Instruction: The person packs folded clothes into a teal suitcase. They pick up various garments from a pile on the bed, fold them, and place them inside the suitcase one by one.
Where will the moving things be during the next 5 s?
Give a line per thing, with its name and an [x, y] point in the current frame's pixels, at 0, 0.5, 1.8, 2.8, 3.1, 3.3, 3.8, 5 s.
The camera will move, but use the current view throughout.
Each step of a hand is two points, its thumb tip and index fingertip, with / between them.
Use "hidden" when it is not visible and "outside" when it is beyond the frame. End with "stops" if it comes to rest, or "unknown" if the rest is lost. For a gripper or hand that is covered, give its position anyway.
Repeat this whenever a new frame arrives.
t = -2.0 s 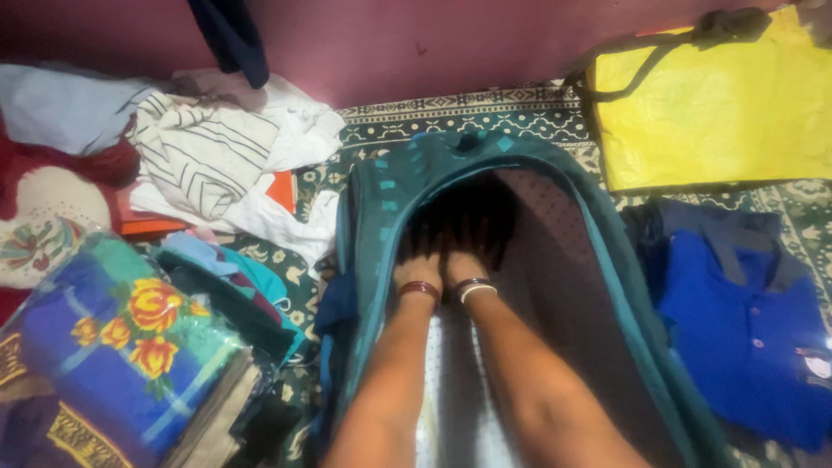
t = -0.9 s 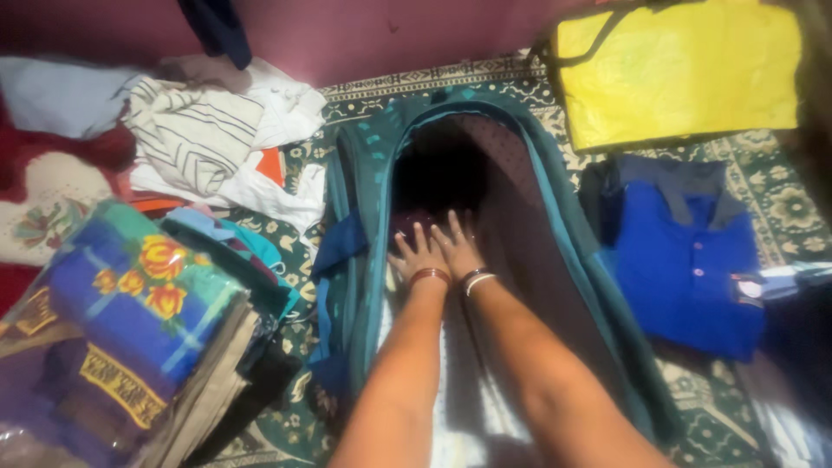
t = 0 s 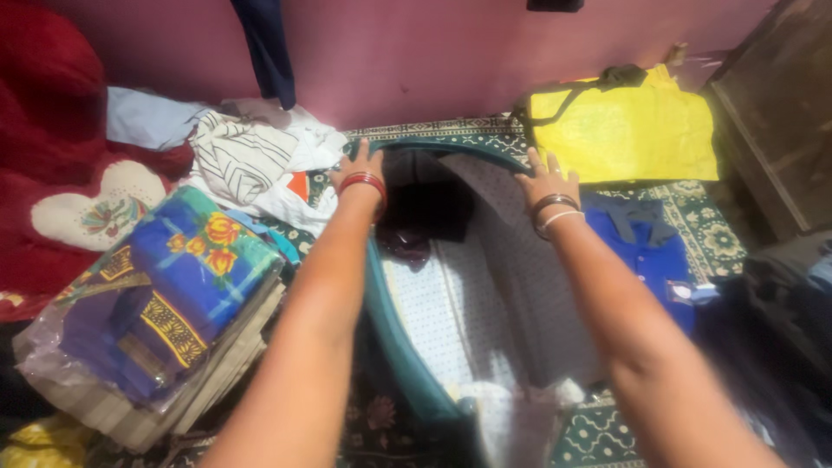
teal suitcase: [474, 286] [470, 280] [442, 299] stops
plastic-wrapped blue floral sheet: [153, 296] [153, 296] [181, 300] [219, 318] [243, 277] [343, 194] [474, 300] [444, 235]
left hand: [379, 189]/[379, 149] [400, 216]/[401, 160] [216, 332]/[176, 309] [155, 361]/[152, 365] [178, 322]/[174, 310] [268, 260]/[261, 252] [454, 312]/[422, 263] [456, 290]/[454, 275]
right hand: [529, 187]/[516, 177] [507, 192]/[487, 162] [262, 283]/[247, 242] [240, 305]/[230, 261] [288, 277]/[282, 221] [412, 229]/[409, 169] [491, 288]/[479, 273] [461, 262]/[461, 255]

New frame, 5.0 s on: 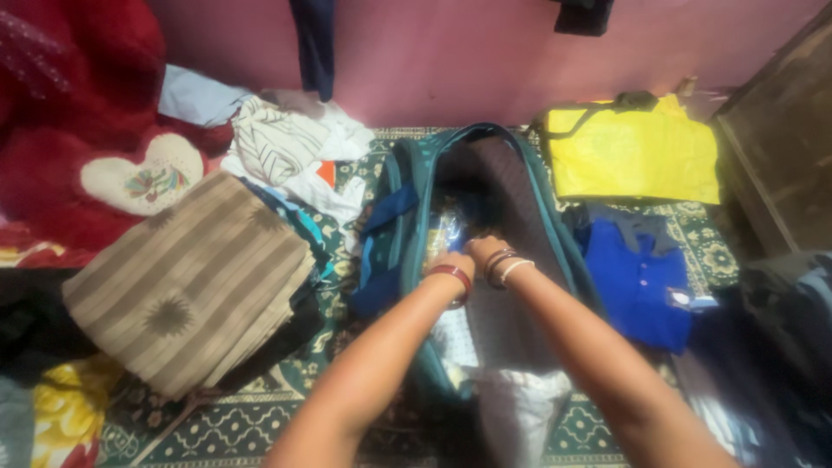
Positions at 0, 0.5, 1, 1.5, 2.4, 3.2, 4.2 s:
teal suitcase: [474, 266] [474, 266] [486, 261] [497, 257] [506, 341] [505, 323] [504, 332]
plastic-wrapped blue floral sheet: [455, 234] [448, 236] [465, 236] [468, 243] [465, 301] [472, 310] [478, 262]
left hand: [462, 286]/[462, 272] [438, 235]/[440, 217] [442, 250]/[445, 215] [428, 234]/[437, 193] [386, 326]/[403, 272] [433, 330]/[438, 280] [430, 335]/[442, 282]
right hand: [470, 260]/[469, 254] [438, 240]/[442, 216] [448, 258]/[457, 248] [449, 281]/[453, 283] [649, 338]/[612, 307] [469, 351]/[468, 357] [470, 259]/[471, 262]

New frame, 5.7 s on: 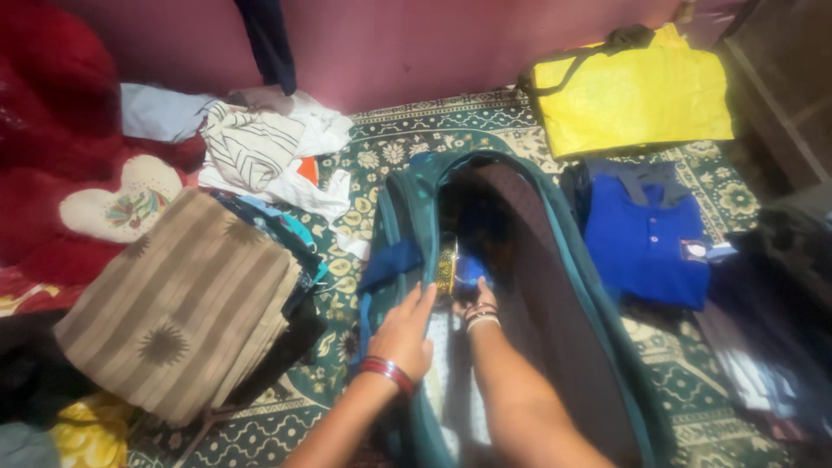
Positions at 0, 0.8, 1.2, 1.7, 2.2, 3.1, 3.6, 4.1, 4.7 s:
teal suitcase: [501, 319] [506, 310] [513, 296] [510, 233] stops
brown striped cloth: [178, 307] [178, 307] [178, 307] [178, 307] [173, 328] [177, 318] [176, 329] [179, 335] [205, 261]
left hand: [426, 343]/[430, 285] [422, 286]/[439, 229] [449, 275]/[430, 237] [244, 320]/[231, 321] [129, 391]/[121, 410] [128, 358]/[103, 385] [162, 350]/[157, 358] [146, 356]/[148, 360] [189, 289]/[171, 278]
right hand: [482, 271]/[473, 274] [465, 263]/[461, 269] [468, 242]/[479, 237] [298, 257]/[296, 238] [250, 287]/[252, 276] [201, 271]/[226, 252] [189, 298]/[179, 287] [208, 286]/[189, 283] [270, 237]/[252, 229]

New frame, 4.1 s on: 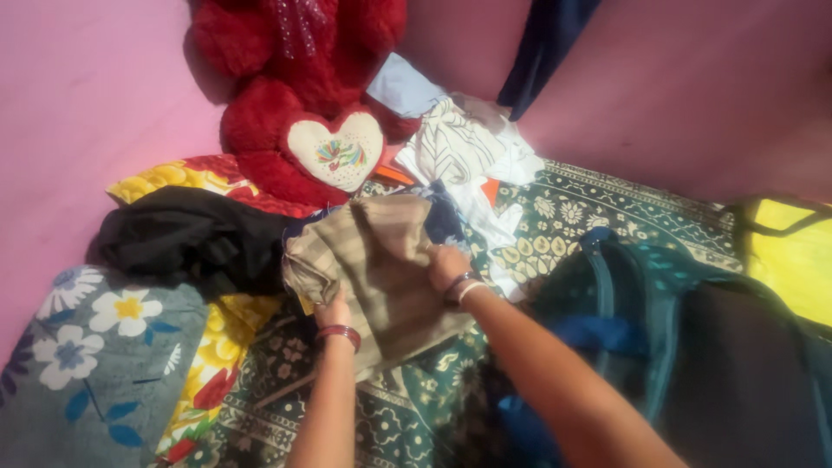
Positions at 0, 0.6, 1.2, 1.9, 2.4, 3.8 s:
brown striped cloth: [374, 279] [536, 264] outside [674, 360] [718, 378] hidden
navy floral cloth: [442, 214] [442, 214] [442, 214] [442, 214] [442, 214] [391, 265]
left hand: [340, 280]/[331, 281] [522, 282]/[489, 256] [717, 457]/[692, 441] [656, 341]/[631, 318] [756, 438]/[764, 391] [406, 290]/[382, 262]
right hand: [435, 259]/[418, 246] [643, 287]/[623, 269] outside [670, 366]/[691, 343] [694, 372]/[703, 351] [461, 260]/[479, 242]

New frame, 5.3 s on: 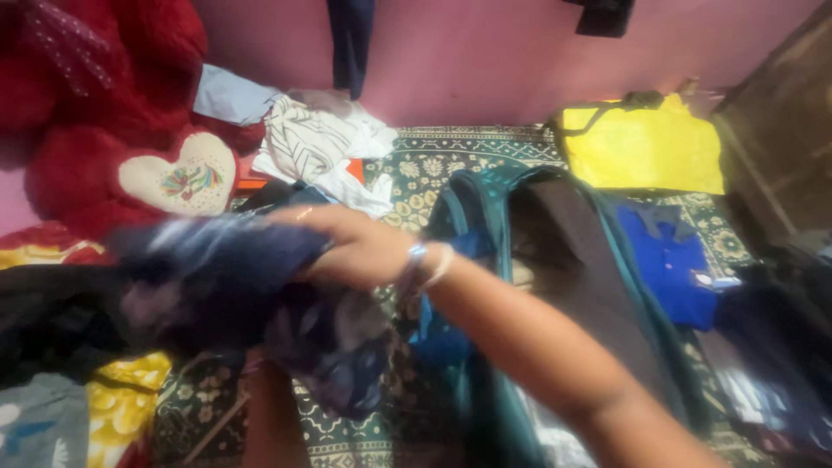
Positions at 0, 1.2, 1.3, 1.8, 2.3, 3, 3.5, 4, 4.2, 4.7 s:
teal suitcase: [553, 312] [553, 312] [553, 312] [540, 279] [526, 264] [542, 262] [540, 256] [544, 264] stops
navy floral cloth: [254, 299] [557, 254] [550, 240] [520, 231] [505, 235] stops
left hand: [284, 298]/[277, 283] [518, 225]/[540, 203] [497, 222]/[516, 193] [467, 225]/[482, 178] [488, 216]/[494, 183] [503, 189]/[510, 169] [497, 183]/[498, 160] [488, 184]/[489, 156] [483, 182]/[491, 156] [489, 188]/[490, 157]
right hand: [297, 267]/[260, 229] [577, 230]/[567, 212] [592, 234]/[570, 205] [555, 225]/[543, 205] [532, 185]/[524, 162] [495, 261]/[483, 234] [463, 213]/[468, 217] [460, 209]/[465, 202] [453, 216]/[462, 201] [452, 213]/[459, 197]

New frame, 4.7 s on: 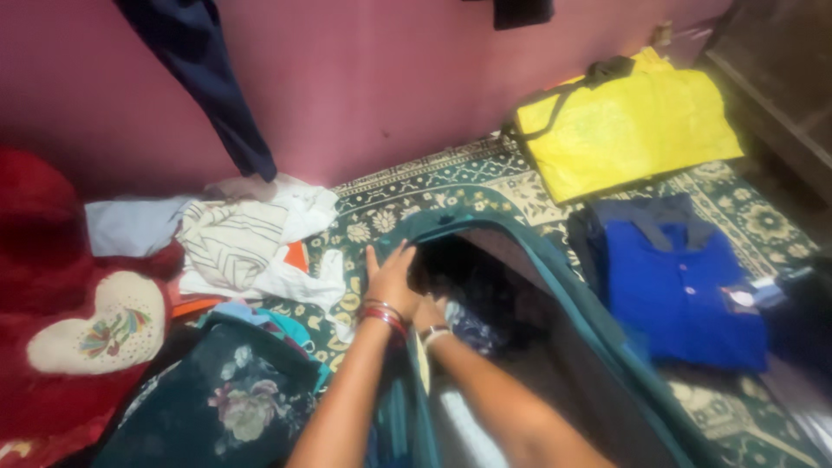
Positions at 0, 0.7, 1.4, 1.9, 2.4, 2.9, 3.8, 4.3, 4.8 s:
teal suitcase: [520, 351] [532, 379] [510, 360] stops
dark teal floral cloth: [214, 403] [214, 403] [214, 403] [214, 403] [214, 403] [221, 434] [229, 418] [177, 414] [418, 434]
left hand: [420, 288]/[414, 247] [418, 291]/[421, 248] [439, 340]/[437, 285] [421, 400]/[401, 341] [266, 453]/[229, 437] outside outside outside/[62, 465] outside
right hand: [403, 300]/[409, 275] [465, 289]/[477, 263] [439, 359]/[433, 324] [410, 381]/[406, 352] outside/[249, 441] [246, 413]/[255, 370] [251, 417]/[256, 373] [268, 381]/[282, 361] [415, 415]/[401, 409]

